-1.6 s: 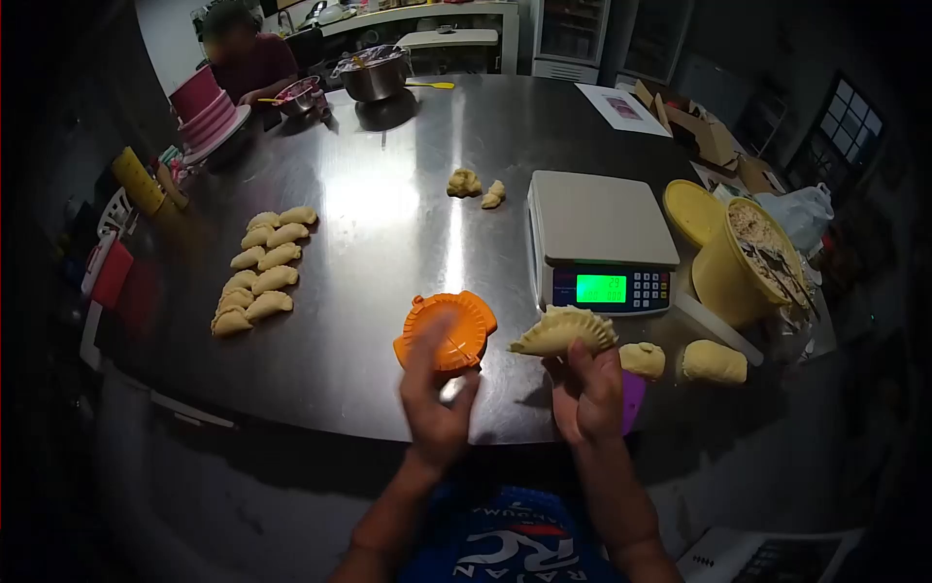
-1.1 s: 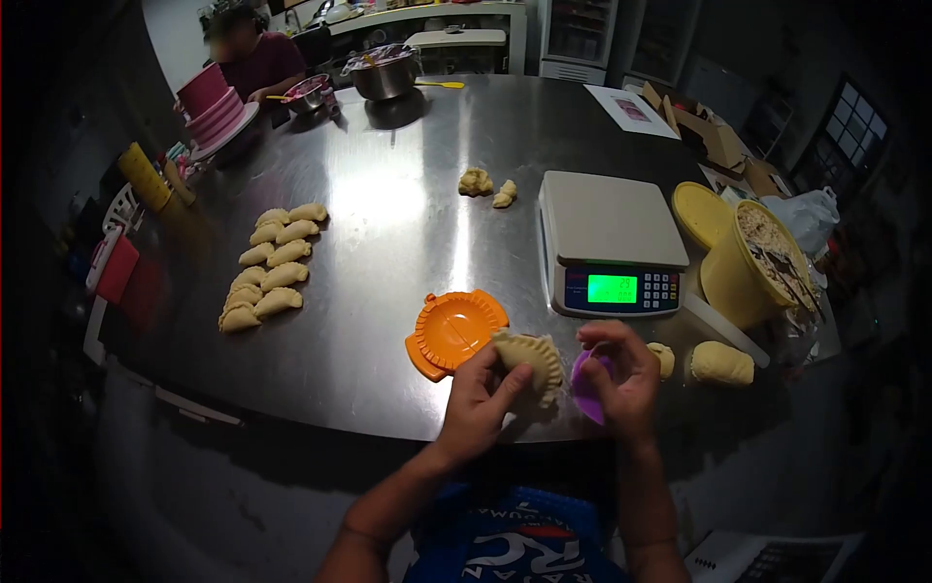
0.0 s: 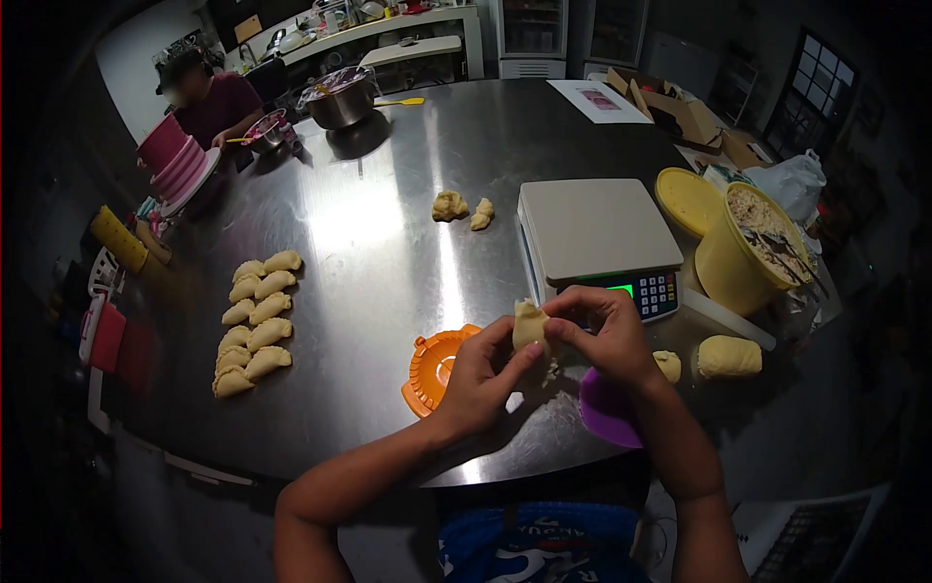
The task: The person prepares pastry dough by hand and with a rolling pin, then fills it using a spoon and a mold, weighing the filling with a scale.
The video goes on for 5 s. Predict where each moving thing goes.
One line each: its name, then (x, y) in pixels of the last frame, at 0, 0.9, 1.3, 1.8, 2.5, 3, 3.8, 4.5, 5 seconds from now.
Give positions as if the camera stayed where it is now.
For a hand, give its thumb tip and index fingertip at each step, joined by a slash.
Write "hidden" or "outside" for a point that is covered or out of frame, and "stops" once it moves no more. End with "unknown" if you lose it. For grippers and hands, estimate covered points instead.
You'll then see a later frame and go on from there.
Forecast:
crimped half-moon pastry: (533, 338) (537, 347) (531, 340) (540, 347) (543, 370) (543, 366) stops
left hand: (541, 348)/(546, 332) (542, 348)/(547, 330) (535, 342)/(541, 324) (538, 345)/(548, 335) (548, 364)/(560, 357) (547, 363)/(555, 357) (542, 353)/(551, 348) stops
right hand: (546, 320)/(542, 314) (547, 324)/(547, 321) (549, 324)/(548, 321) (558, 313)/(548, 295) (561, 344)/(552, 328) (549, 342)/(546, 332) (554, 332)/(550, 313) (557, 343)/(557, 332) (548, 338)/(546, 332)

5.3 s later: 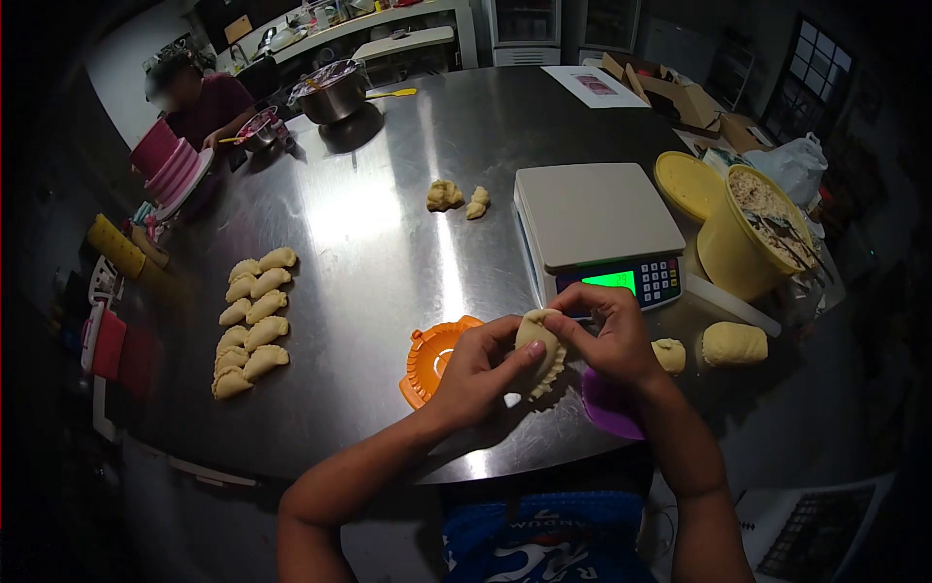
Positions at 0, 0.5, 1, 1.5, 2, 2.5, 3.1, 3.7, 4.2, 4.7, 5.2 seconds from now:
left hand: (543, 347)/(550, 334) (519, 323)/(532, 320) (512, 318)/(531, 329) (516, 323)/(535, 330) (519, 325)/(530, 326) (516, 323)/(524, 319) (517, 321)/(528, 321) (521, 328)/(532, 326) (521, 333)/(519, 317) (521, 329)/(528, 324) (511, 320)/(520, 317)
right hand: (548, 323)/(545, 318) (547, 328)/(542, 314) (548, 338)/(543, 323) (552, 341)/(551, 326) (545, 333)/(545, 324) stops

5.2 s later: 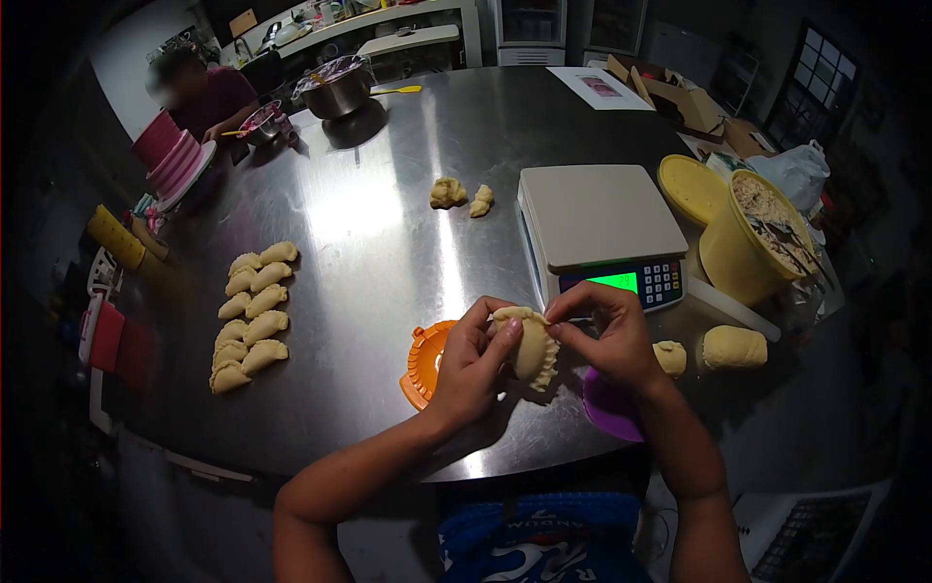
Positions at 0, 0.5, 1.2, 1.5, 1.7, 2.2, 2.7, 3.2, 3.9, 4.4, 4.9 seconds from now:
crimped half-moon pastry: (530, 347) (532, 346) (531, 340) (533, 342) (532, 339) (530, 335) stops
left hand: (515, 318)/(523, 316) (517, 325)/(527, 318) (526, 334)/(524, 319) (525, 331)/(528, 314) (519, 325)/(532, 310) (510, 317)/(525, 308) (506, 317)/(523, 304) (516, 326)/(525, 304) (531, 337)/(527, 306) (532, 337)/(529, 308) unknown

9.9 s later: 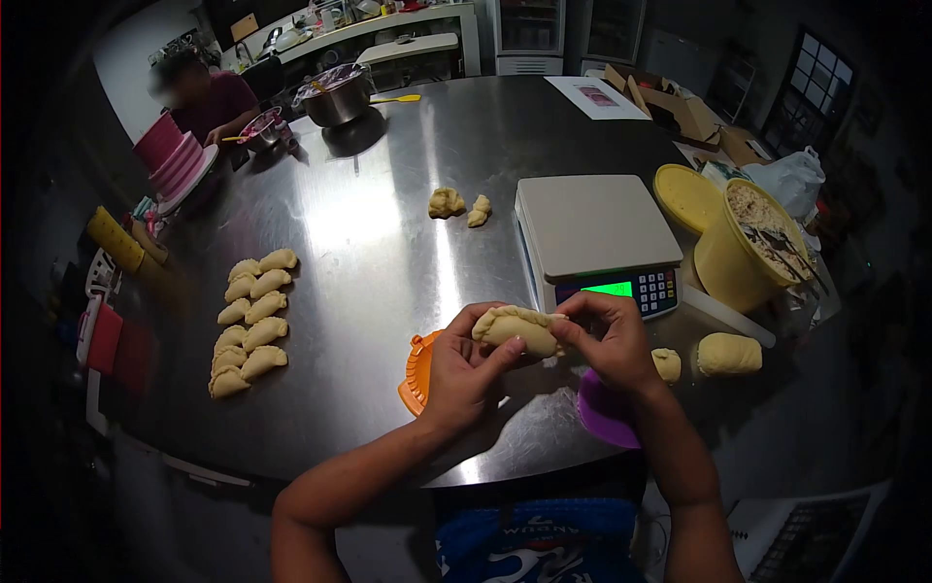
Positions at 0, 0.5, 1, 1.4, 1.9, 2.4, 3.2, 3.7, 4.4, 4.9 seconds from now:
left hand: (521, 341)/(512, 308) (512, 333)/(503, 302) (509, 331)/(504, 303) (511, 335)/(506, 306) (523, 347)/(510, 316) (521, 337)/(524, 303) (513, 332)/(531, 321) (521, 338)/(537, 324) (505, 329)/(523, 313) unknown
right hand: (553, 328)/(553, 324) (557, 330)/(555, 320) (558, 333)/(553, 325) (552, 325)/(552, 318) (550, 332)/(553, 322) (555, 320)/(553, 309) (550, 348)/(544, 334) (546, 337)/(545, 327) (552, 334)/(550, 312) (561, 328)/(561, 317)

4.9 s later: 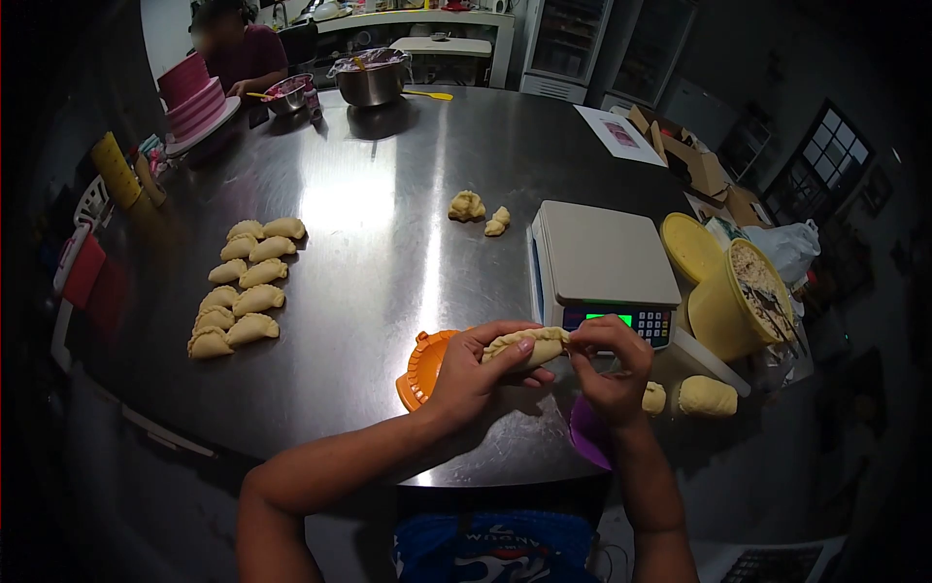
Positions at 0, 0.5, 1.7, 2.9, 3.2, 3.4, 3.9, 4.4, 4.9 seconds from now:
right hand: (571, 347)/(575, 337) (571, 357)/(564, 343) (561, 352)/(564, 346) (566, 346)/(570, 343) (562, 351)/(566, 333) (562, 351)/(564, 336) (563, 350)/(567, 339) (566, 357)/(560, 336) (553, 375)/(551, 331)

